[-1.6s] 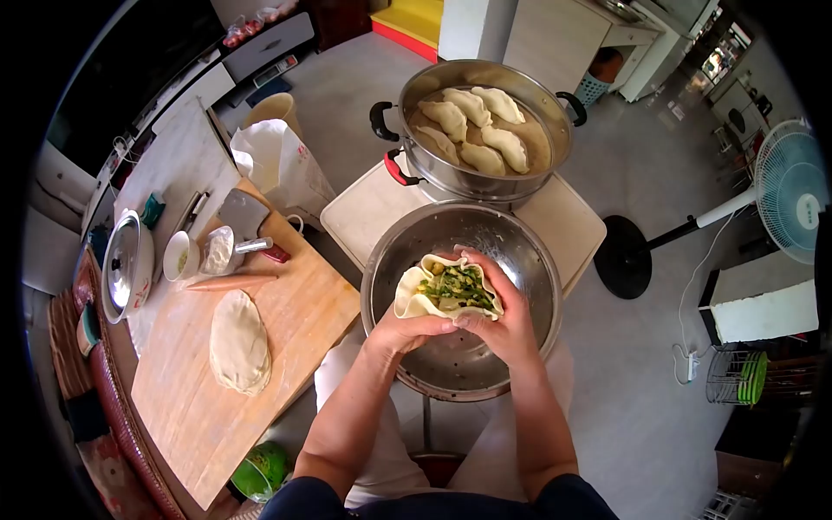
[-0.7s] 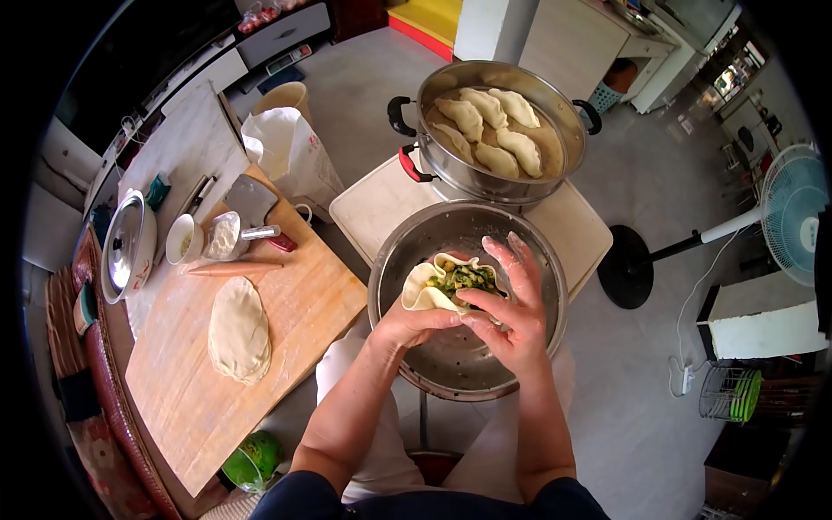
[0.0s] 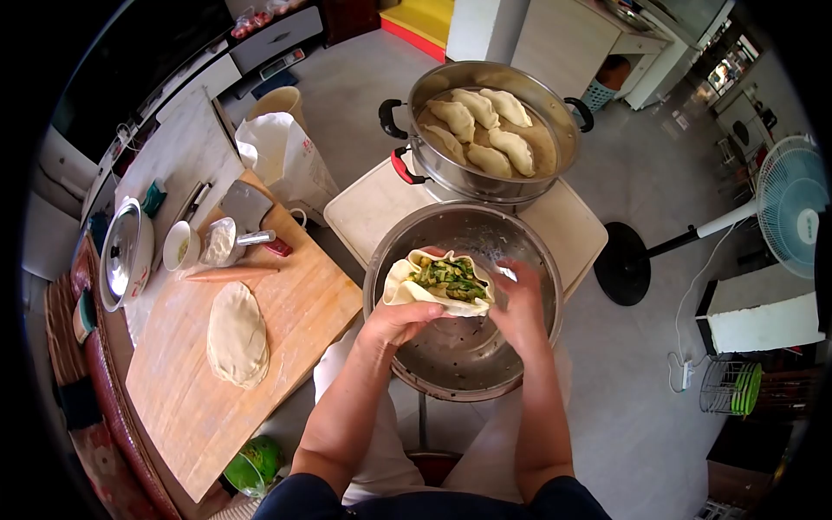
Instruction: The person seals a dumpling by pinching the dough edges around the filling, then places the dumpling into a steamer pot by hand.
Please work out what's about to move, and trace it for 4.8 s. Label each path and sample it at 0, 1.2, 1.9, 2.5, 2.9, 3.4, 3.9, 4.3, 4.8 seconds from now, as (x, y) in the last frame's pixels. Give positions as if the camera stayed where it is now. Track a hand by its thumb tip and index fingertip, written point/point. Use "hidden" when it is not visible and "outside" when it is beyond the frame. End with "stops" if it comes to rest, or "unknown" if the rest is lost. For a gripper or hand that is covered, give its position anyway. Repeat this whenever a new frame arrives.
left hand: (441, 310)/(442, 252) (449, 315)/(445, 257) (464, 299)/(456, 254) (458, 290)/(448, 255) (460, 290)/(446, 254) (462, 294)/(444, 252) (463, 306)/(456, 250) (462, 317)/(462, 264) (464, 309)/(462, 259)
right hand: (498, 288)/(496, 280) (489, 298)/(493, 289) (487, 288)/(493, 283) (483, 290)/(486, 282) (485, 291)/(485, 280) (484, 296)/(483, 281) (487, 292)/(493, 284) (485, 301)/(490, 270) (488, 291)/(489, 279)

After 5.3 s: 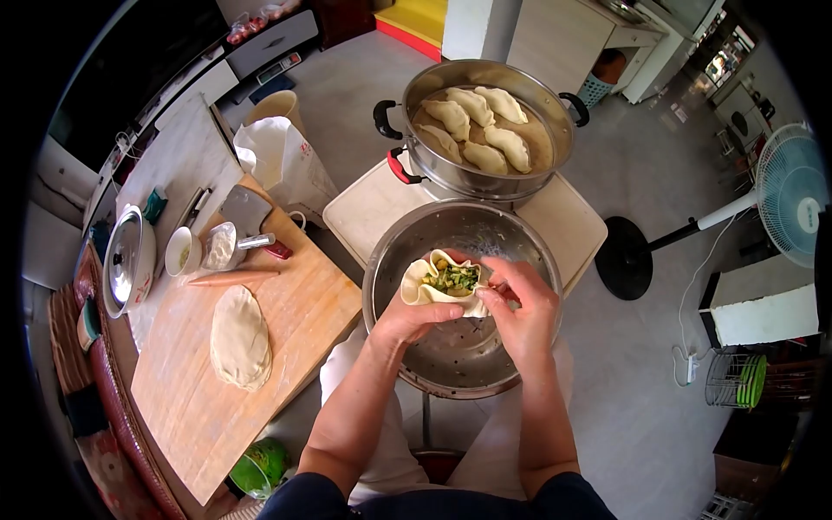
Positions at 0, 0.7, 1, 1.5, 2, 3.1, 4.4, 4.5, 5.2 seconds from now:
dumpling with green vegetable filling: (445, 283) (440, 283) (441, 286) (410, 273) (361, 260) (388, 269) (416, 271) stops
left hand: (464, 313)/(462, 258) (459, 310)/(458, 260) (457, 309)/(458, 263) (418, 289)/(416, 249) (367, 275)/(362, 238) (399, 290)/(405, 251) (427, 309)/(426, 246) (431, 306)/(425, 241) (429, 291)/(427, 243)
right hand: (483, 290)/(486, 265) (480, 291)/(478, 271) (477, 295)/(485, 264) (501, 273)/(496, 269) (464, 278)/(468, 279) (432, 273)/(431, 257) (431, 304)/(438, 241) (431, 301)/(438, 242) (438, 284)/(436, 250)

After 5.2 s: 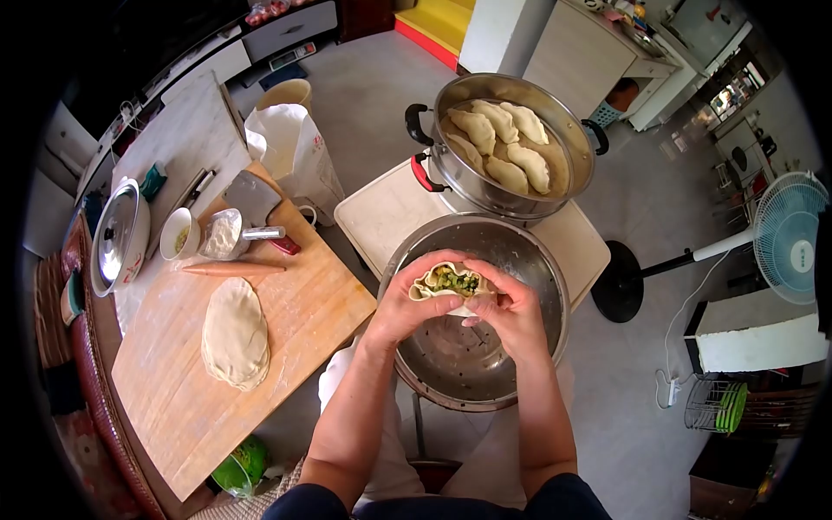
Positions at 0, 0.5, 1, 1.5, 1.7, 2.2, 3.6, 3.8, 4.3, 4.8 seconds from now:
dumpling with green vegetable filling: (450, 285) (458, 294) (449, 290) (443, 283) (445, 283) (421, 280) (428, 264) (429, 269) (433, 284) (464, 293)
left hand: (461, 306)/(460, 256) (469, 326)/(472, 268) (460, 311)/(463, 266) (451, 305)/(451, 256) (454, 307)/(454, 258) (428, 300)/(430, 253) (421, 277)/(417, 242) (422, 277)/(419, 243) (439, 301)/(439, 261) (470, 316)/(476, 268)
right hand: (469, 299)/(467, 265) (461, 290)/(467, 246) (449, 284)/(453, 245) (464, 263)/(455, 242) (460, 270)/(450, 243) (487, 269)/(485, 250) (224, 240)/(216, 236) (209, 214)/(215, 206) (499, 278)/(499, 255) (493, 312)/(498, 284)

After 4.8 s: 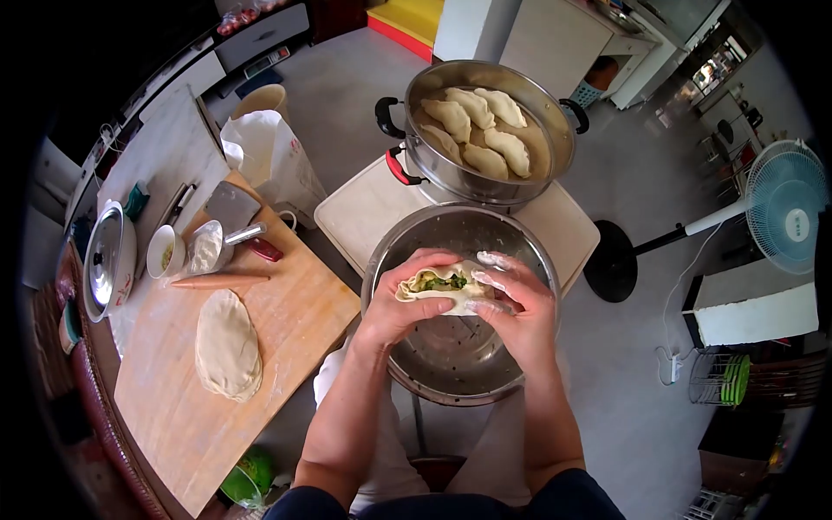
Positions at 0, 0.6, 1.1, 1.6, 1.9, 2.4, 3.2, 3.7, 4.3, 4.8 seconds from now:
dumpling with green vegetable filling: (445, 286) (445, 297) (448, 304) (445, 295) (444, 290) stops
left hand: (453, 310)/(455, 260) (460, 319)/(466, 279) (459, 326)/(466, 291) (459, 315)/(463, 278) (460, 315)/(462, 274) (459, 307)/(462, 283) (461, 312)/(457, 273) (463, 307)/(456, 270) stops

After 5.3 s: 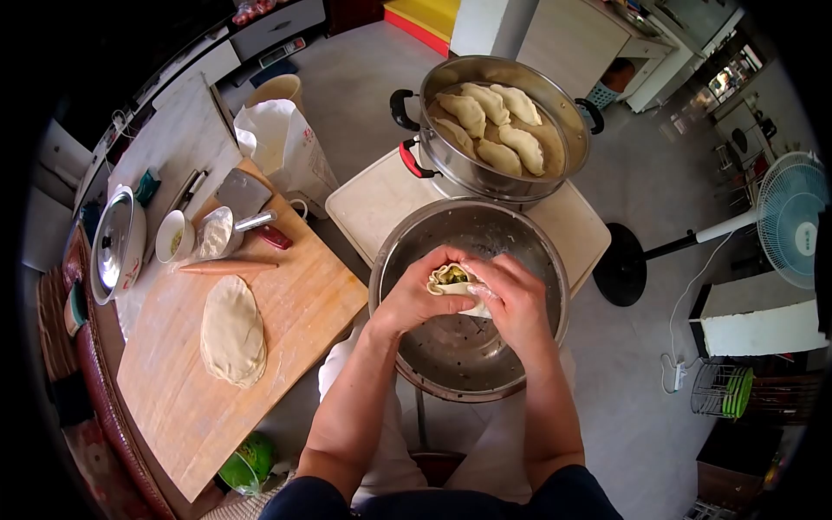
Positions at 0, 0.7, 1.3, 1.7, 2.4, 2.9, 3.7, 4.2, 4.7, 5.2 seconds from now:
dumpling with green vegetable filling: (456, 286) (457, 284) (458, 283) (469, 283) (486, 285) (490, 278) (486, 279) (485, 280) (489, 279) (492, 277)
left hand: (473, 304)/(471, 265) (475, 301)/(472, 264) (470, 295)/(467, 265) (467, 296)/(465, 263) (462, 300)/(464, 247) (443, 279)/(444, 256) (472, 298)/(473, 268) (477, 292)/(475, 259) (478, 287)/(476, 260) (469, 285)/(469, 270)
right hand: (479, 288)/(472, 266) (479, 284)/(476, 272) (485, 282)/(486, 256) (511, 308)/(486, 232) (509, 307)/(481, 245) (522, 304)/(497, 236) (502, 297)/(481, 246) (499, 298)/(478, 248) stops

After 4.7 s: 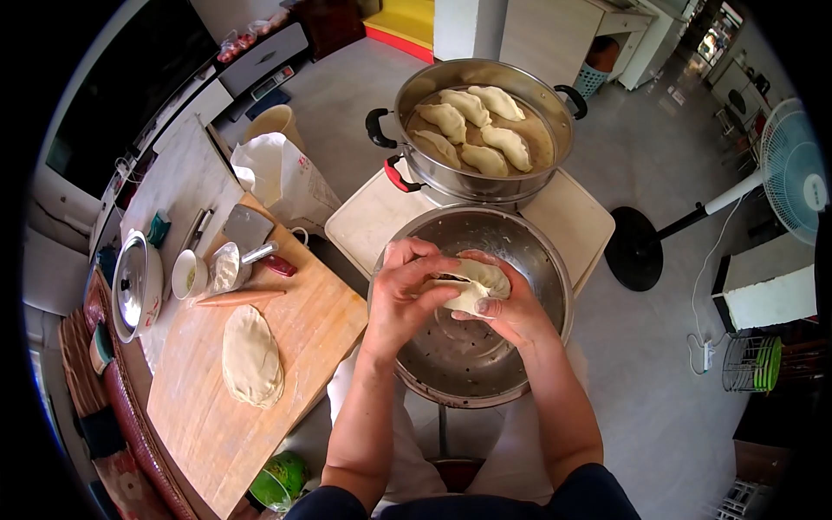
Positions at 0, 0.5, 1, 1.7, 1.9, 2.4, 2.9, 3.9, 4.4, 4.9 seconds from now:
dumpling with green vegetable filling: (472, 286) (475, 283) (472, 288) (465, 286) (462, 275) (430, 288) (417, 299) (422, 301) (422, 301) (433, 289)
left hand: (461, 295)/(455, 269) (454, 294)/(450, 279) (457, 292)/(451, 285) (465, 305)/(454, 249) (438, 324)/(416, 228) (448, 333)/(446, 242) (443, 337)/(444, 263) (451, 331)/(442, 267) (450, 328)/(445, 270) (462, 314)/(446, 256)
right hand: (479, 306)/(464, 255) (477, 303)/(464, 253) (467, 306)/(456, 259) (468, 311)/(455, 258) (486, 300)/(470, 246) (453, 313)/(440, 255) (459, 297)/(453, 259) (451, 297)/(453, 290) (451, 298)/(449, 281) (461, 280)/(460, 271)

